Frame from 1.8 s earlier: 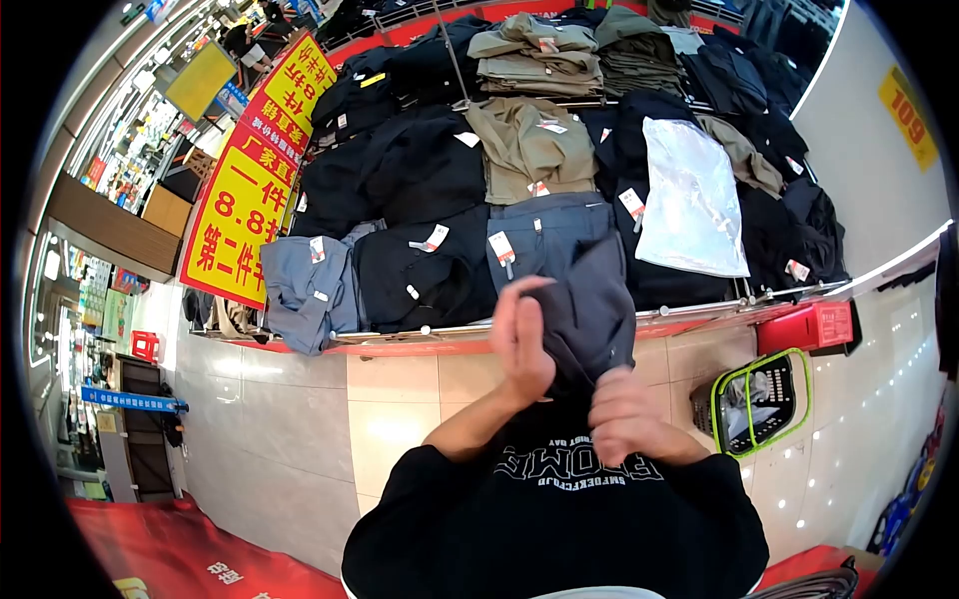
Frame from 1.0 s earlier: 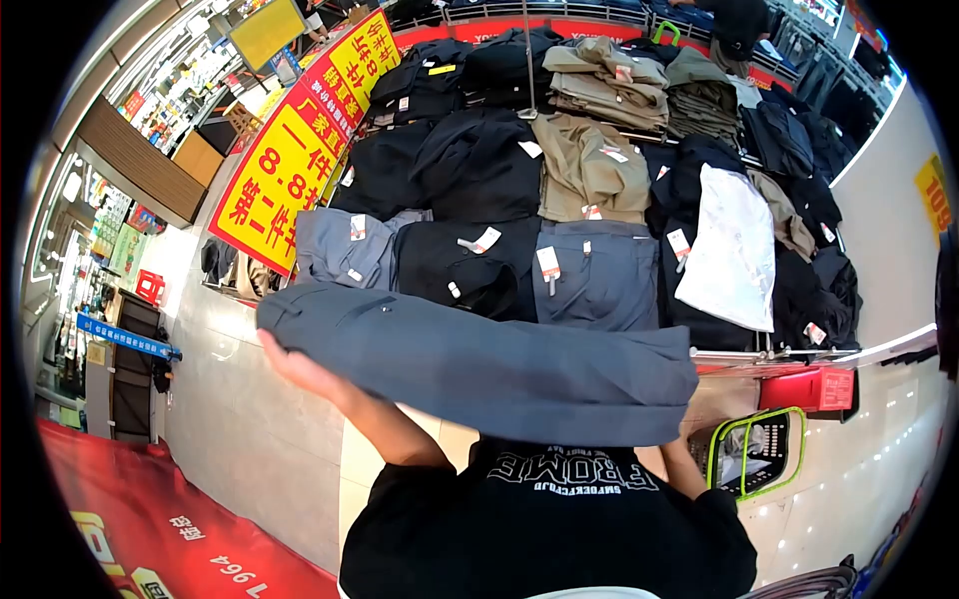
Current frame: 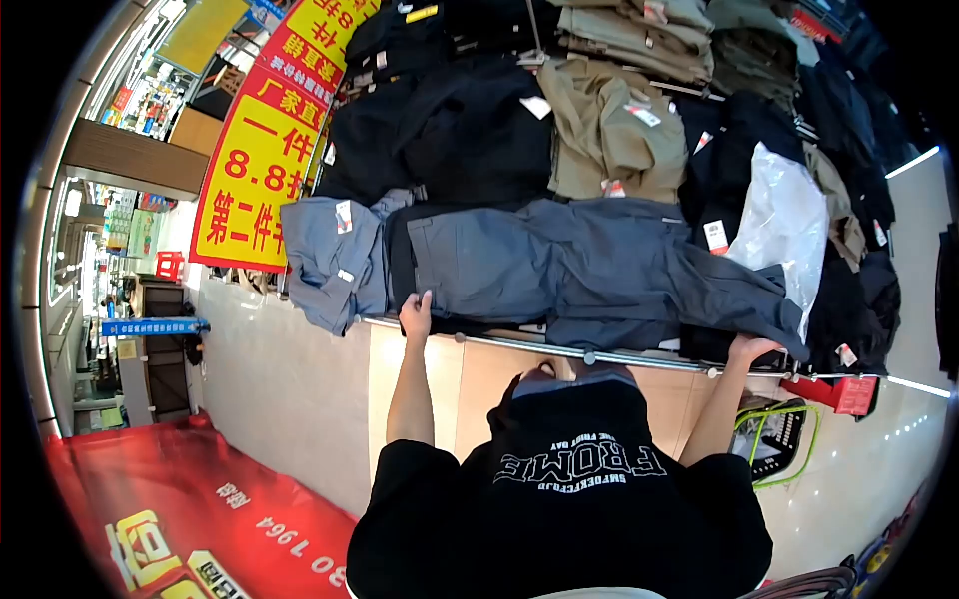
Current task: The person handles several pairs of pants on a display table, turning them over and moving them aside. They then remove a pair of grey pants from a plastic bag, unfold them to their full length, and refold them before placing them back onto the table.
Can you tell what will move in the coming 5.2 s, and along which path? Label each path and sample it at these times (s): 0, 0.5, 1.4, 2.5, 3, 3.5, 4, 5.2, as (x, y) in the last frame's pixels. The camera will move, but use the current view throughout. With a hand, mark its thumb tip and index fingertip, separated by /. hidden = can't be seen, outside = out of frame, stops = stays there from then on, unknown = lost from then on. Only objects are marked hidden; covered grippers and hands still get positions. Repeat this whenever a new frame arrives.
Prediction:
dark grey pants: (587, 270) (594, 269) (568, 269) (578, 270) stops
left hand: (428, 291)/(421, 304) (439, 298)/(423, 290) (483, 256)/(471, 248) (480, 265)/(462, 260) (488, 261)/(476, 258) (486, 264)/(482, 257) (486, 267)/(486, 263) (491, 270)/(488, 267)
right hand: (795, 342)/(785, 309) (803, 290)/(806, 293) (715, 305)/(716, 304) (700, 323)/(701, 310) stops

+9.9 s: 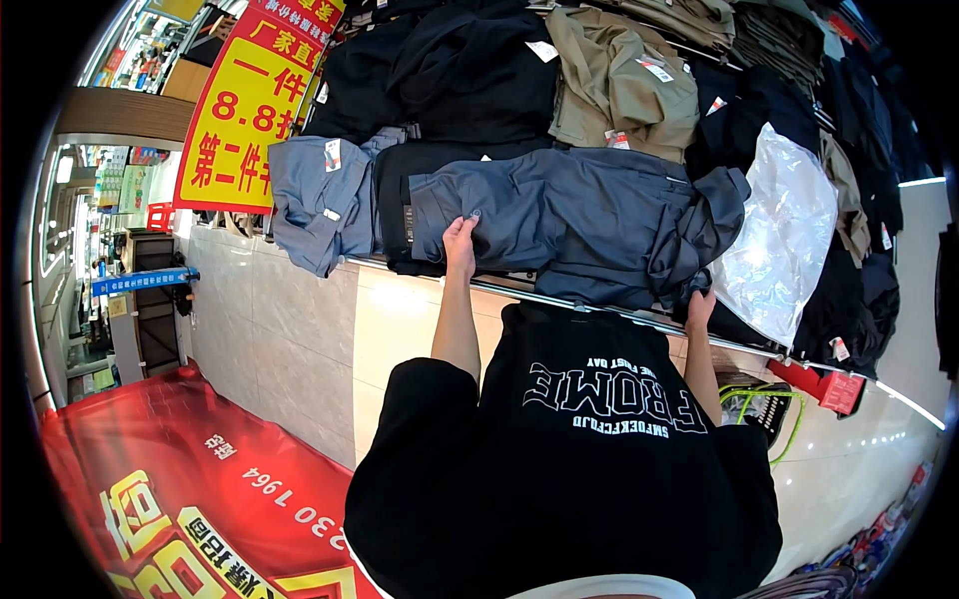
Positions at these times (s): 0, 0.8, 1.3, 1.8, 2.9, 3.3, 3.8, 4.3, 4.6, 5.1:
left hand: (474, 218)/(478, 215) (468, 218)/(470, 218) (469, 220)/(467, 223) (467, 219)/(459, 224) (467, 222)/(470, 224) (466, 221)/(466, 225) (468, 224)/(469, 227) (468, 224)/(470, 223) (466, 222)/(469, 218) (458, 218)/(462, 216)

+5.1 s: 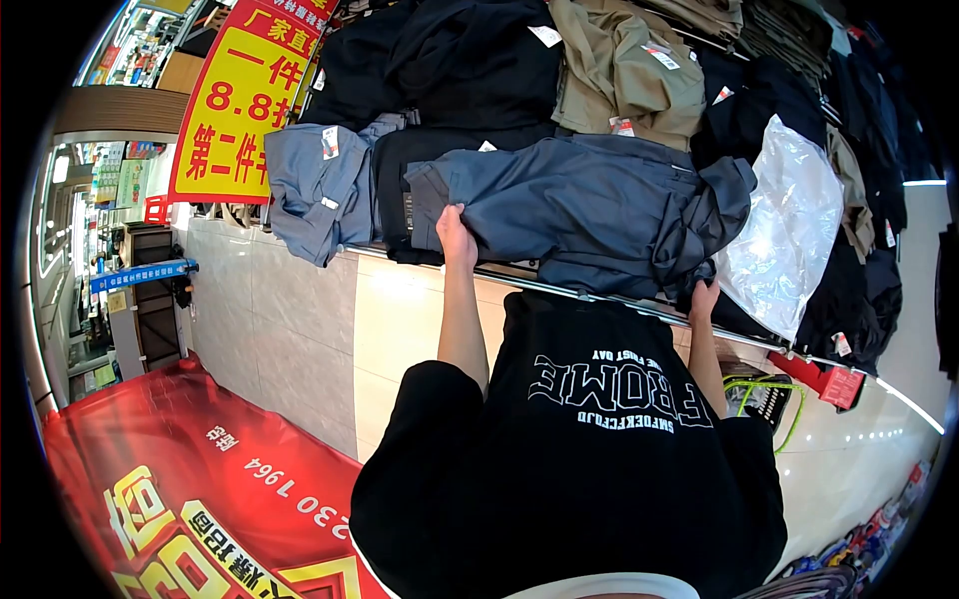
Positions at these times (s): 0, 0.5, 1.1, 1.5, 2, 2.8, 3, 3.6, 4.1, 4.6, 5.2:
left hand: (459, 205)/(463, 204) (461, 223)/(458, 229) (461, 224)/(452, 230) (459, 222)/(451, 231) (458, 222)/(451, 229) (456, 217)/(443, 228) (455, 216)/(441, 229) (456, 223)/(443, 224) (457, 223)/(447, 221) (455, 224)/(446, 220) (487, 231)/(477, 217)

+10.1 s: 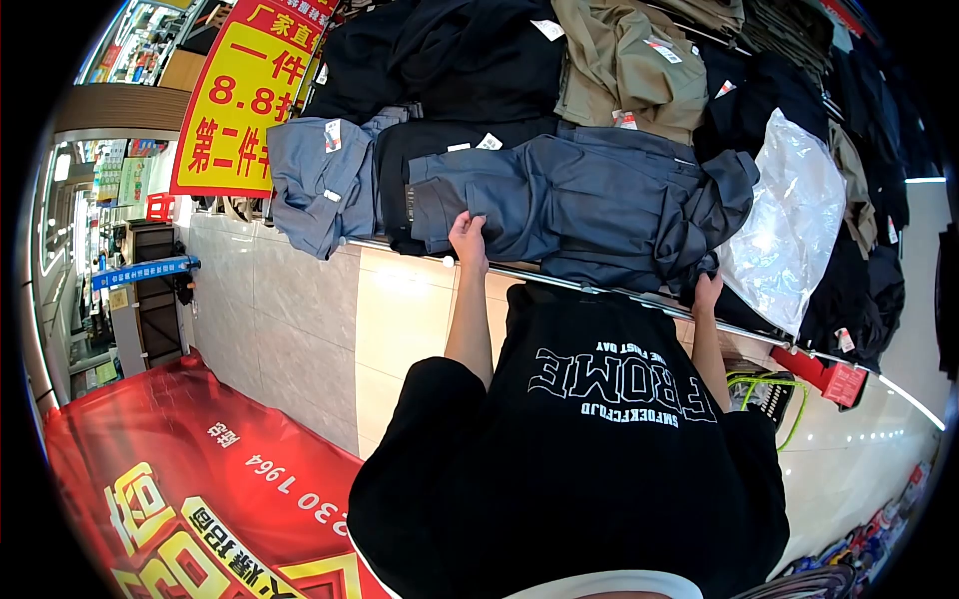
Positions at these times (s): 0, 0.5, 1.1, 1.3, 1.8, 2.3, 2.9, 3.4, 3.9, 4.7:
dark grey pants: (575, 205) (575, 206) (575, 205) (573, 204) (581, 232) (593, 239) stops
left hand: (481, 217)/(477, 210) (487, 215)/(486, 208) (483, 217)/(481, 213) (474, 212)/(475, 204) (558, 225)/(560, 214) (586, 233)/(588, 225) (588, 235)/(587, 220) (585, 235)/(586, 225) (578, 234)/(580, 223) (586, 229)/(591, 222)
right hand: (702, 270)/(708, 259) (702, 270)/(709, 259) (702, 272)/(709, 259) (705, 265)/(718, 263) (580, 237)/(585, 202) (598, 232)/(600, 226) stops

